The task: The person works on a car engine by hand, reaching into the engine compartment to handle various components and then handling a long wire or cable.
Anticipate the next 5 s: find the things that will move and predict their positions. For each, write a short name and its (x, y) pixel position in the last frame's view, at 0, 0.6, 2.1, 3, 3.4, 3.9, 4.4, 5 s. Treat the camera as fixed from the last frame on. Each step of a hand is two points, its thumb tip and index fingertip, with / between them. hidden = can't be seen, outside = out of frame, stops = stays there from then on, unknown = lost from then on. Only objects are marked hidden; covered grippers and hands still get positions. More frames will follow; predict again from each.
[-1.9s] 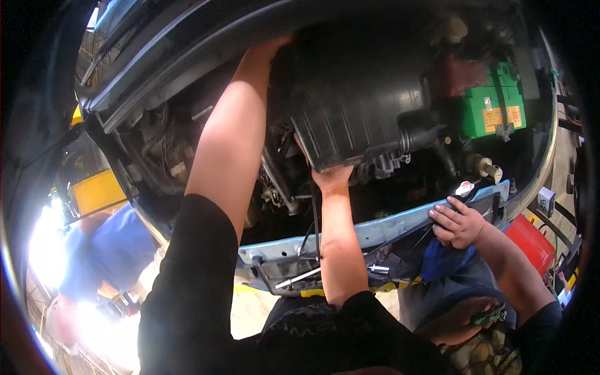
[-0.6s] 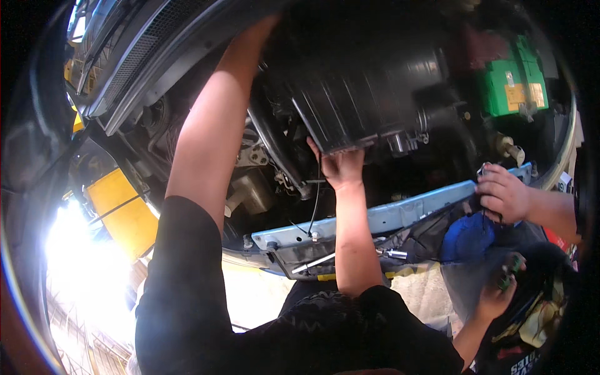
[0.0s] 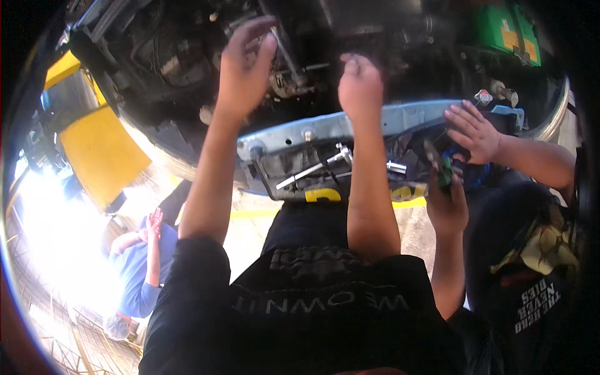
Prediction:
long black cable: (327, 171) (366, 258) (254, 232) (242, 242) (235, 239) (238, 237) (241, 235) (234, 220)
left hand: (276, 37)/(274, 22) (284, 188)/(295, 175) (114, 193)/(121, 179) (119, 190)/(129, 179) (121, 192)/(132, 180) (119, 196)/(130, 182) (144, 237)/(158, 222) (152, 232)/(167, 219)
right hand: (352, 65)/(346, 62) (348, 214)/(338, 207) (310, 298)/(305, 294) (317, 314)/(323, 318) (322, 309)/(326, 315) (335, 304)/(338, 310) (355, 292)/(355, 297) (360, 283)/(358, 289)

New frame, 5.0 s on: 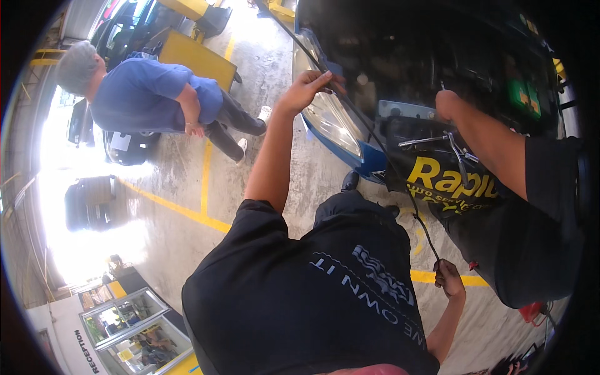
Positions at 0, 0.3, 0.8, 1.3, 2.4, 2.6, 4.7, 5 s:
long black cable: (373, 136) (376, 140) (382, 145) (383, 151) (394, 157) (396, 160) hidden (405, 211)
left hand: (330, 74)/(341, 84) (328, 71)/(340, 80) (321, 67)/(332, 73) (300, 60)/(312, 63) (292, 67)/(300, 68) (292, 64)/(299, 65) (371, 92)/(376, 90) (435, 198)/(455, 175)
right hand: (442, 261)/(438, 271) (441, 259)/(438, 269) (442, 259)/(438, 269) (451, 250)/(446, 259) (470, 230)/(467, 223) (473, 230)/(468, 223) unknown

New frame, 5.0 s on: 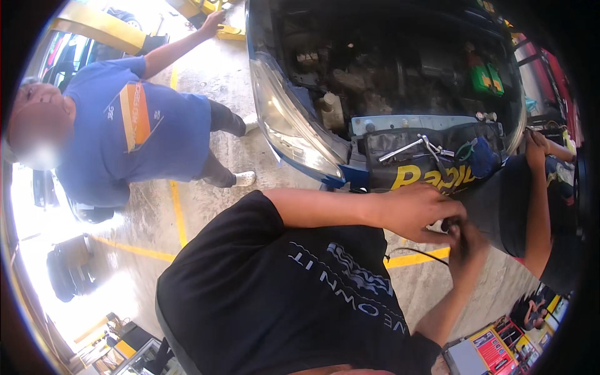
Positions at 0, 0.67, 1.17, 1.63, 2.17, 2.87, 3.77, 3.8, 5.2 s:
long black cable: (417, 251) (432, 216) (444, 185) (434, 178) (428, 158) (429, 139) (438, 147) (440, 146) (431, 131)
left hand: (445, 240)/(461, 216) (435, 139)/(425, 144) (431, 93)/(425, 98) (422, 97)/(423, 101) (417, 89)/(418, 89) (412, 71)/(416, 72) (415, 75)/(423, 74) (412, 74)/(420, 73) (410, 65)/(420, 63)
right hand: (457, 228)/(459, 230) (442, 185)/(440, 182) (436, 135)/(432, 144) (429, 104)/(424, 111) (424, 92)/(420, 102) (423, 93)/(420, 96) (437, 106)/(433, 110) (435, 103)/(431, 108) (430, 92)/(425, 94)

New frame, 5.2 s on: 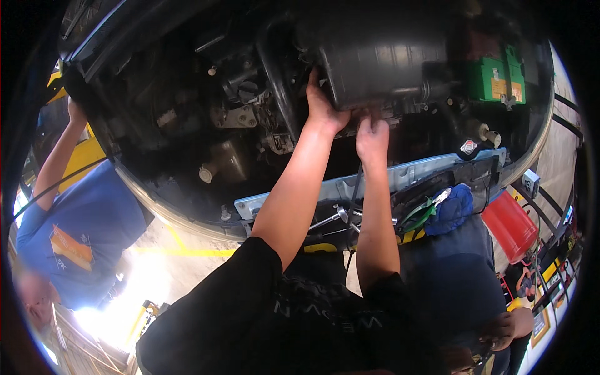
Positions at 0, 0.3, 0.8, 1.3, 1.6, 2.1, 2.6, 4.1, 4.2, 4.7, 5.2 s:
long black cable: (353, 197) (358, 199) (341, 187) (331, 150) (314, 149) (307, 143) (326, 185) (381, 213) (378, 205) (375, 185) (371, 206)
left hand: (320, 68)/(343, 58) (315, 65)/(339, 59) (325, 94)/(334, 91) (330, 152)/(339, 158) (310, 152)/(323, 155) (309, 145)/(312, 142) (322, 106)/(320, 105) (343, 112)/(343, 102) (342, 111)/(339, 100) (351, 118)/(356, 120) (346, 96)/(353, 91)
right hand: (365, 112)/(358, 112) (357, 111)/(350, 107) (373, 108)/(364, 97) (375, 97)/(365, 83) (366, 83)/(352, 66) (353, 78)/(337, 60) (351, 82)/(332, 69) (353, 112)/(348, 114) (345, 124)/(347, 124) (369, 172)/(355, 175) (366, 152)/(354, 152)

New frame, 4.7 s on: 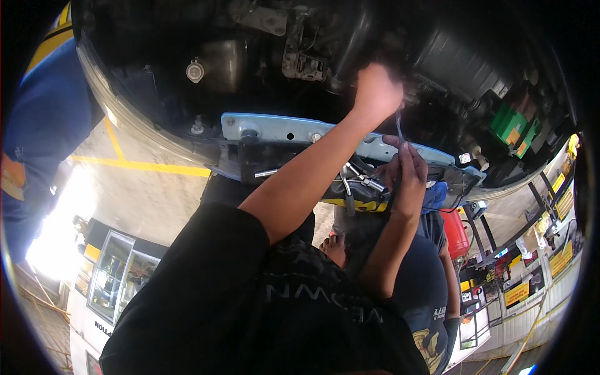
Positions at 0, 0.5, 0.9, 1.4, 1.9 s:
long black cable: (399, 155) (380, 171) (388, 172) (384, 160) (381, 167)
left hand: (398, 82)/(401, 86) (399, 59)/(406, 59) (407, 38)/(416, 44) (398, 36)/(397, 36) (394, 39)/(407, 42)
right hand: (407, 143)/(387, 138) (405, 122)/(388, 114) (413, 121)/(397, 115) (411, 115)/(396, 112) (403, 124)/(388, 122)

